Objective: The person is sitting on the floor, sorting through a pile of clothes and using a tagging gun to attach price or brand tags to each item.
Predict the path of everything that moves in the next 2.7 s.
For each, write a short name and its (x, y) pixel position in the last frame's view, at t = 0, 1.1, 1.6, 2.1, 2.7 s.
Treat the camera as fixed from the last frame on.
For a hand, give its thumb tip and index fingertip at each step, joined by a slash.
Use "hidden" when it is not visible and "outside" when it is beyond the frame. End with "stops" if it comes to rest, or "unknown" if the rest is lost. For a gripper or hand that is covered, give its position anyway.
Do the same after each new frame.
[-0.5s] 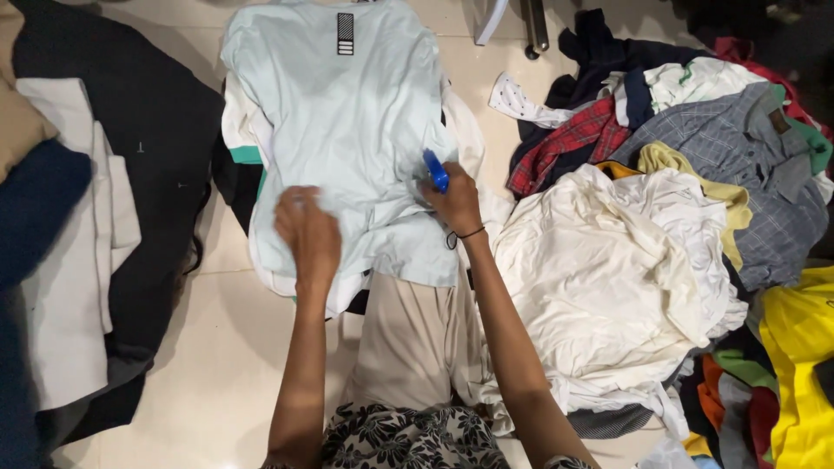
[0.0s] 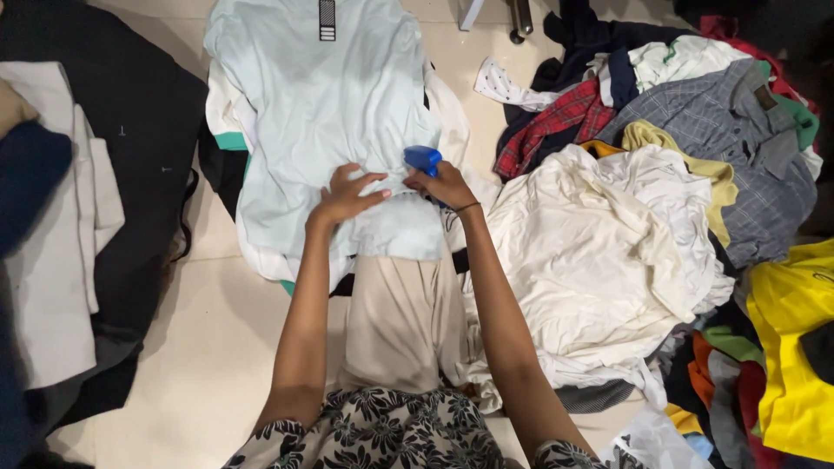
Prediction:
blue tagging gun: (422, 160) (440, 175) (550, 271) (633, 401) outside
light blue t-shirt: (332, 124) (302, 110) (324, 117) stops
left hand: (388, 192)/(384, 178) (377, 177)/(372, 168) (518, 259)/(523, 248) (607, 355)/(612, 349) outside
right hand: (402, 174)/(404, 182) (420, 178)/(421, 179) (533, 268)/(524, 269) (625, 389)/(610, 381) outside

